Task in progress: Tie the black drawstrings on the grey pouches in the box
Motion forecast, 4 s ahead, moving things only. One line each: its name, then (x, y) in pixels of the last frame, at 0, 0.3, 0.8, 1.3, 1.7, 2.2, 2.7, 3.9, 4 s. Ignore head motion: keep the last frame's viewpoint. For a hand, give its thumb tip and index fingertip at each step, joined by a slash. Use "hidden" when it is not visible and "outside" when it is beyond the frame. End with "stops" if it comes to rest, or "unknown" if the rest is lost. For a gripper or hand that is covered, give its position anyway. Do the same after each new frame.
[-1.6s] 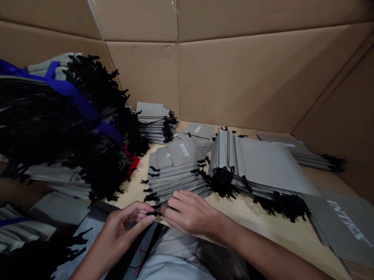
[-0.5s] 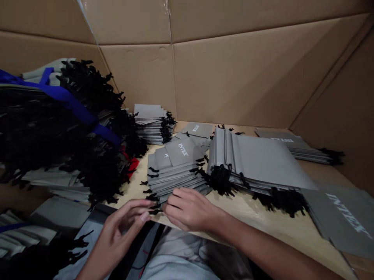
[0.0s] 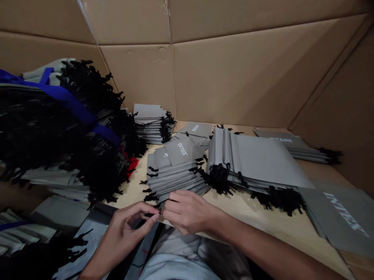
left hand: (156, 215)/(158, 216) (154, 216)/(153, 218) (147, 194)/(146, 193) (136, 208)/(137, 200) (137, 198)/(142, 193) (178, 171)/(179, 156) (178, 168)/(178, 163) (167, 158)/(172, 149) (165, 159)/(172, 153)
right hand: (166, 217)/(168, 216) (166, 218)/(168, 220) (169, 199)/(170, 193) (172, 208)/(177, 204) (177, 228)/(179, 215) (175, 232)/(174, 211) (172, 228)/(176, 209) (184, 214)/(184, 214) (184, 213)/(184, 213)

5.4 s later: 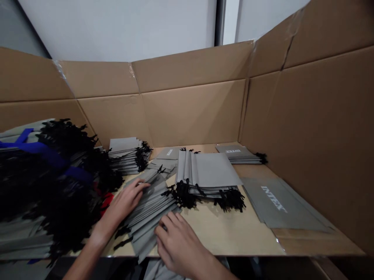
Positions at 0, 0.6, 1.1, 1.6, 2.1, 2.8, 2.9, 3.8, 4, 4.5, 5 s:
left hand: (143, 191)/(151, 188) (141, 194)/(147, 191) (141, 206)/(143, 194) (148, 205)/(151, 197) (144, 204)/(149, 193) (148, 206)/(152, 194) (148, 206)/(151, 194) (148, 207)/(150, 194) (151, 212)/(152, 197) (144, 207)/(147, 193) unknown
right hand: (158, 240)/(160, 238) (158, 240)/(160, 238) (158, 240)/(160, 238) (158, 241)/(160, 238) (158, 241)/(159, 238) (157, 242)/(159, 237) (156, 243)/(159, 237) (156, 242)/(160, 236) (156, 243)/(160, 236) (156, 242)/(158, 235) (167, 234)/(165, 228)

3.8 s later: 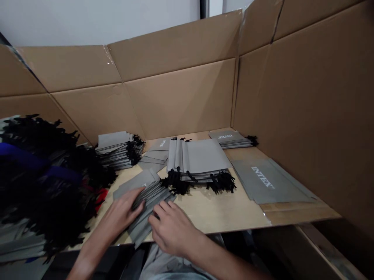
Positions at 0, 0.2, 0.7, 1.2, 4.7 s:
stack of grey INTEX drawstring pouches: (144, 201) (143, 202) (143, 200) (142, 203) (213, 180)
right hand: (150, 231)/(154, 225) (150, 232)/(153, 225) (150, 231)/(152, 224) (160, 222)/(158, 217) (214, 193)/(215, 184)

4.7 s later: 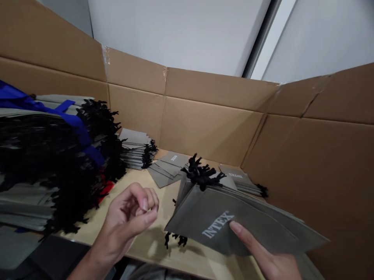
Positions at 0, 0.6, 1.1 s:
stack of grey INTEX drawstring pouches: (234, 218) (183, 214) (171, 214)
left hand: (155, 208)/(143, 212) (168, 211)/(164, 197) (160, 210)/(157, 197)
right hand: (234, 232)/(232, 222) (190, 216)/(185, 207) (184, 219)/(182, 208)

